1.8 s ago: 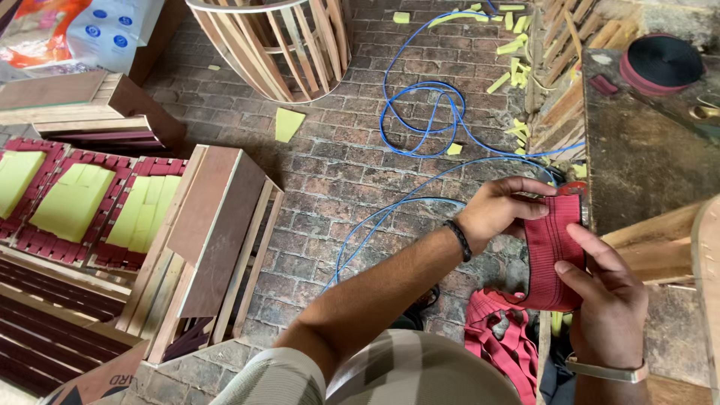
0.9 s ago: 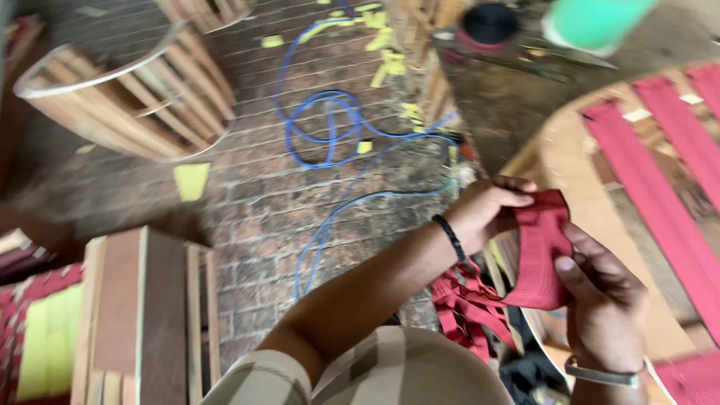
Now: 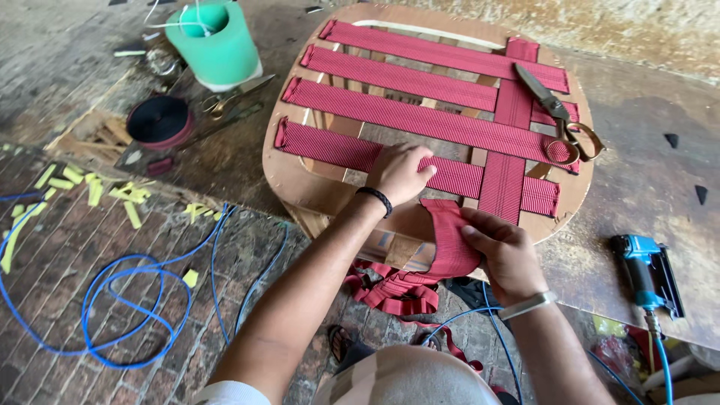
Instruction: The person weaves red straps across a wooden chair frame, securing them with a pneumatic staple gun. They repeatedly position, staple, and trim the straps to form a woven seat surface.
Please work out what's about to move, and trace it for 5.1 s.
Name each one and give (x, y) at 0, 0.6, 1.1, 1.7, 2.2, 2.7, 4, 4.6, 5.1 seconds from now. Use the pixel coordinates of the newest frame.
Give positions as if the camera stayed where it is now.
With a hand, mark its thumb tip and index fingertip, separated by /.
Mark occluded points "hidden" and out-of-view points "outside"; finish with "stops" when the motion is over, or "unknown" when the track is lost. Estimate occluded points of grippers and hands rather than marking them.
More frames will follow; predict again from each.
long red webbing strap: (452, 240) (428, 233) (421, 230) (441, 157) (441, 176) (437, 187) (409, 152) (444, 171) (454, 159)
blue pneumatic staple gun: (646, 273) (646, 273) (646, 273) (646, 273) (646, 273) (646, 273) (624, 286) (499, 224) (501, 212)
left hand: (437, 163)/(432, 154) (453, 176)/(450, 169) (444, 176)/(432, 165) (458, 103)/(458, 98) (458, 104)/(452, 105) (449, 109)/(457, 115) (460, 47)/(453, 32) (481, 33)/(469, 29) (483, 37)/(484, 31)
right hand: (467, 229)/(462, 211) (441, 214)/(442, 200) (451, 232)/(445, 220) (445, 175)/(460, 144) (435, 131)/(453, 117) (431, 128)/(455, 120) (617, 283)/(665, 281) (513, 226)/(535, 176) (502, 120)/(514, 104)

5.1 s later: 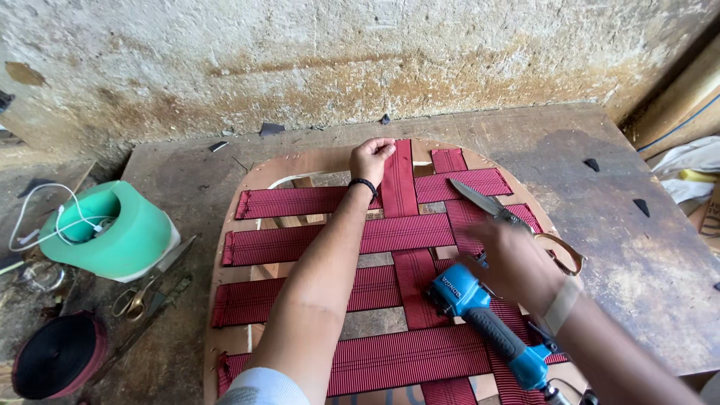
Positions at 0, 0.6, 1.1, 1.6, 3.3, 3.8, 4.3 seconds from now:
long red webbing strap: (414, 270) (416, 267) (418, 266) (419, 268) hidden hidden (449, 264)
right hand: (457, 256)/(460, 232) (411, 153)/(408, 145) (403, 145)/(410, 145) (407, 155)/(419, 138) unknown

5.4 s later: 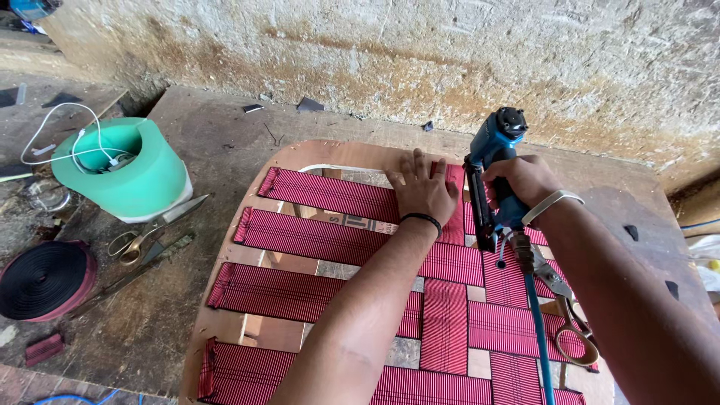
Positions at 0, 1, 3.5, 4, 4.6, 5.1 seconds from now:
long red webbing strap: (446, 309) (451, 310) outside outside outside outside
blue pneumatic staple gun: (496, 174) (479, 168) hidden hidden (559, 394) (559, 394)
left hand: (450, 182)/(439, 157) (454, 183)/(416, 148) outside outside (445, 369)/(470, 394) (460, 346)/(467, 356)
right hand: (487, 175)/(489, 181) (470, 172)/(471, 179) unknown

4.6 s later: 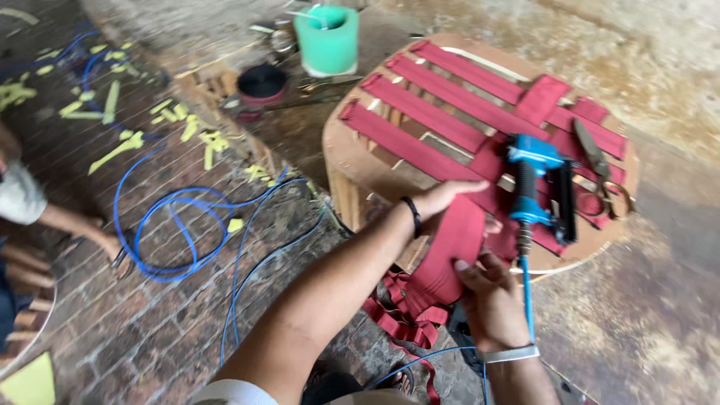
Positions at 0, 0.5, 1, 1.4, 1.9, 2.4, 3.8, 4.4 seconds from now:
long red webbing strap: (452, 247) (441, 264) (434, 269) (454, 255) (471, 223) (456, 256) (475, 245) (475, 246)
blue pneumatic staple gun: (538, 183) (538, 183) (538, 183) (538, 183) (538, 183) (538, 183) (516, 231) (475, 271)
left hand: (480, 183)/(489, 222) (498, 187)/(499, 215) (504, 204)/(509, 220) (504, 209)/(508, 210) (474, 232)/(473, 250) (422, 310)/(418, 331) (438, 281)/(439, 288) (436, 282)/(437, 289)
right hand: (465, 266)/(464, 248) (427, 281)/(421, 265) (401, 301)/(388, 298) (453, 281)/(500, 243) (469, 249)/(523, 207) (477, 261)/(520, 213) (497, 262)/(521, 255) (463, 280)/(471, 300)

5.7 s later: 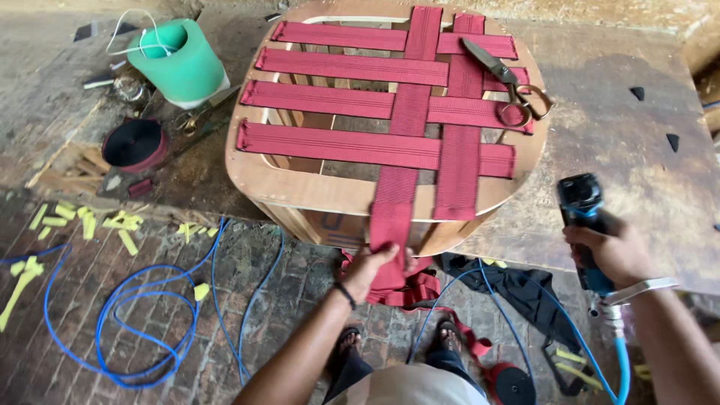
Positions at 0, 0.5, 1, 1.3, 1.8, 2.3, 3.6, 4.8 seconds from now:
long red webbing strap: (395, 197) (370, 203) (370, 212) (372, 212) (372, 229) (366, 240) (315, 144) (354, 186)
blue pneumatic staple gun: (586, 227) (547, 221) (555, 227) stops
large brass-handled scissors: (509, 81) (509, 81) (500, 76) (511, 126) (459, 213) (438, 215) (489, 91) (489, 91)
left hand: (397, 245)/(407, 250) (360, 244)/(362, 238) (359, 229)/(357, 226) (363, 231)/(361, 228) (365, 233)/(365, 232) (361, 239)/(361, 236) (314, 93)/(319, 83) (366, 98)/(365, 102)
right hand: (568, 235)/(571, 234) (530, 224)/(535, 212) (502, 111)/(515, 106) (538, 161)/(541, 166) (484, 202)/(502, 223) (457, 204)/(483, 218) (324, 166)/(340, 124) (346, 124)/(353, 123)

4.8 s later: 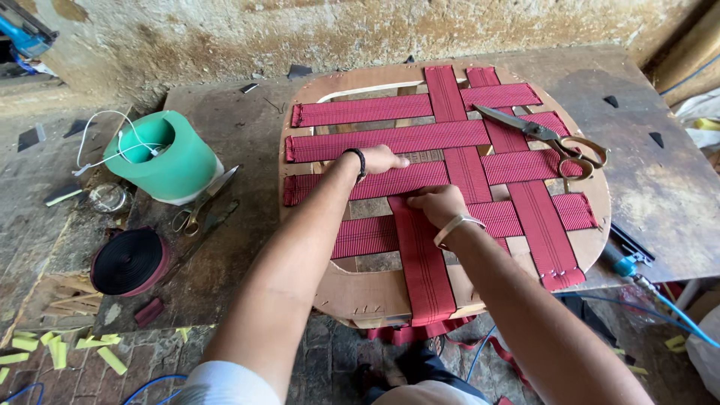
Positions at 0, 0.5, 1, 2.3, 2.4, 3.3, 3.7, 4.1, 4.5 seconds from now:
long red webbing strap: (422, 256) (405, 226) (406, 229) (403, 229) (400, 229) (376, 233) (399, 224) (413, 192) (410, 164)
blue pneumatic staple gun: (624, 252) (624, 252) (624, 252) (624, 252) (624, 252) (596, 235) (655, 211) (495, 186) (485, 203)
left hand: (409, 162)/(401, 164) (398, 109)/(396, 109) (390, 104)/(382, 112) (397, 97)/(395, 95) (396, 91)/(394, 91) (391, 93)/(389, 88) (400, 82)/(398, 81) (407, 71)/(403, 71) (407, 70)/(401, 68)
right hand: (411, 200)/(413, 195) (417, 186)/(421, 160) (384, 144)/(400, 126) (382, 139)/(403, 137) (413, 149)/(403, 128) (596, 248)/(618, 234) (657, 235)/(676, 189) (487, 198)/(489, 160) (416, 81)/(425, 72)

